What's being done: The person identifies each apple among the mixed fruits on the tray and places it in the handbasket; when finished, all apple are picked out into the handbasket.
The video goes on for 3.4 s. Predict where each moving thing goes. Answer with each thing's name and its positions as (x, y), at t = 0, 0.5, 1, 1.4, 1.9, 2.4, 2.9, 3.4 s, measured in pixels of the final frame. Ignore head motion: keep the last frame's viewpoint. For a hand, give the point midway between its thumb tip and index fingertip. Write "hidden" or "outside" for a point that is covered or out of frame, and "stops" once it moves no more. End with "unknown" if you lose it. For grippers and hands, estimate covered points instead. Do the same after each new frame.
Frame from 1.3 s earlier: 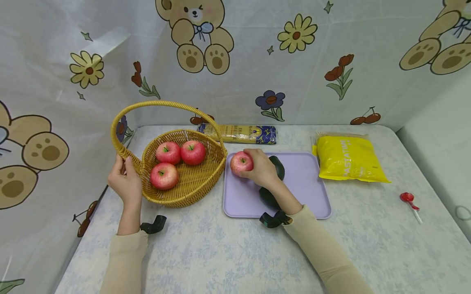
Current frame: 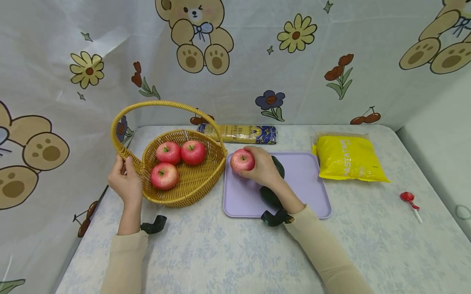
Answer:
red apple: (243, 162) (248, 155) (238, 156) (204, 161) (189, 166) (189, 171) stops
right hand: (244, 160) (250, 154) (239, 155) (205, 160) (188, 163) (189, 167) (190, 172) (190, 171)

